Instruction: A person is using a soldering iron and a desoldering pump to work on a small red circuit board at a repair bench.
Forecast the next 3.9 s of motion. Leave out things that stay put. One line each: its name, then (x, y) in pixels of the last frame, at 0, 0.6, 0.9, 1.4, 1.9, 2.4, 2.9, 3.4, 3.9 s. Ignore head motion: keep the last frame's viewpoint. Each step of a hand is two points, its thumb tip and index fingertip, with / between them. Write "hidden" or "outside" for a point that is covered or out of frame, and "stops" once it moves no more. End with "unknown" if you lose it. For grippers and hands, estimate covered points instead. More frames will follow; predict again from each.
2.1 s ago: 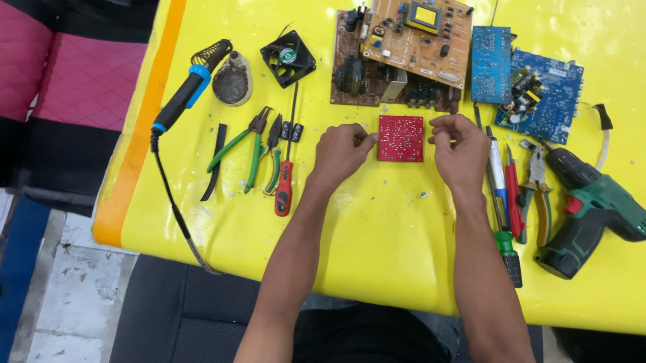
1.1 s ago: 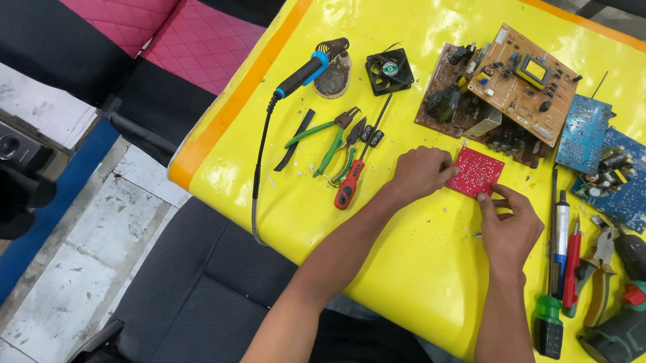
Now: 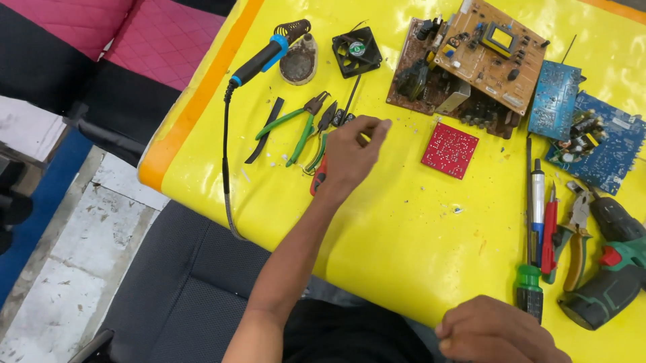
black and blue soldering iron: (259, 61) (262, 63) (261, 63) (246, 80) (279, 140) (384, 173) (385, 183) (387, 189) (387, 188)
left hand: (388, 124)/(386, 128) (281, 52)/(261, 50) (278, 49)/(271, 46) (265, 66)/(255, 56) (298, 122)/(294, 112) (408, 166)/(405, 153) (410, 176)/(406, 165) (411, 180)/(408, 171) (414, 178)/(408, 172)
right hand: (445, 352)/(451, 341) (459, 246)/(456, 242) (456, 246)/(453, 243) (453, 245)/(451, 241) (448, 243)/(448, 239) (468, 216)/(490, 200) (452, 173)/(470, 150) (451, 165)/(470, 147) (452, 165)/(470, 146)

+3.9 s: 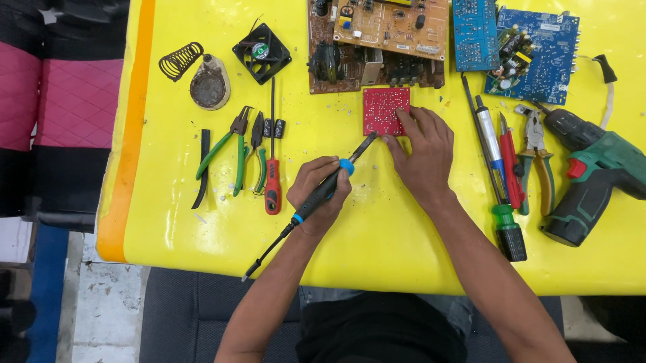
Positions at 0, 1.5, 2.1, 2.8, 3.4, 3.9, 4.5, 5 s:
silver and blue desoldering pump: (490, 142) (491, 137) (490, 133) (548, 116) (421, 148) (419, 136) (453, 159) (451, 159)
right hand: (387, 135)/(397, 111) (484, 157)/(503, 139) (482, 139)/(498, 113) (554, 91)/(549, 80) (396, 148)/(405, 125) (402, 134)/(407, 109) (424, 147)/(426, 129) (424, 145)/(424, 137)

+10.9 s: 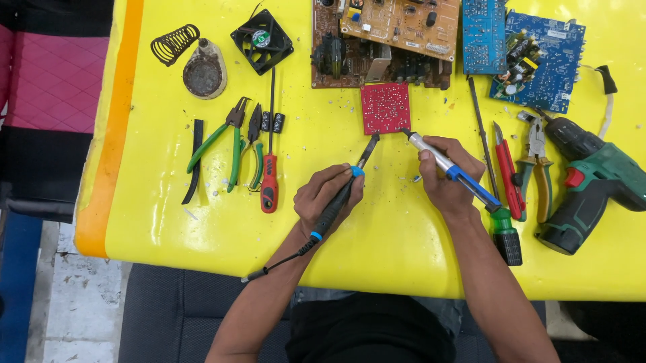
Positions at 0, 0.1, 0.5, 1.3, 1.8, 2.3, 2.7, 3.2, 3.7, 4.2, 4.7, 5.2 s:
silver and blue desoldering pump: (448, 166) (449, 167) (448, 167) (444, 167) (443, 168) (443, 163) (434, 163) (433, 163) (432, 164) stops
right hand: (427, 148)/(426, 141) (427, 148)/(426, 141) (427, 148)/(427, 140) (423, 149)/(424, 141) (422, 150)/(423, 142) (419, 145)/(419, 135) (411, 147)/(410, 138) (411, 149)/(410, 139) (411, 148)/(411, 139) (411, 148)/(410, 138) stops

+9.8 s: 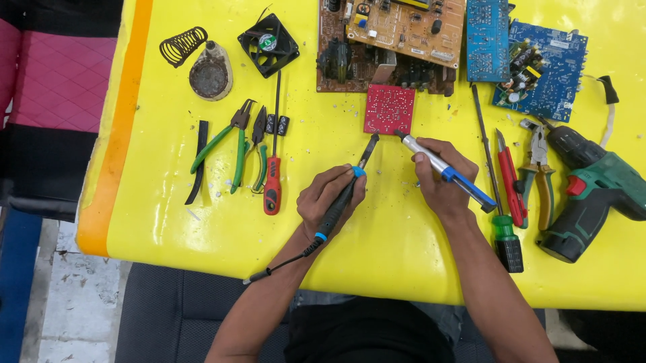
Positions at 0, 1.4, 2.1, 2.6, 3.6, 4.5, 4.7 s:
silver and blue desoldering pump: (442, 167) (442, 169) (447, 169) (447, 169) (421, 167) stops
right hand: (421, 153)/(420, 144) (422, 152)/(421, 146) (426, 151)/(425, 145) (428, 152)/(428, 141) (399, 154)/(398, 142) stops

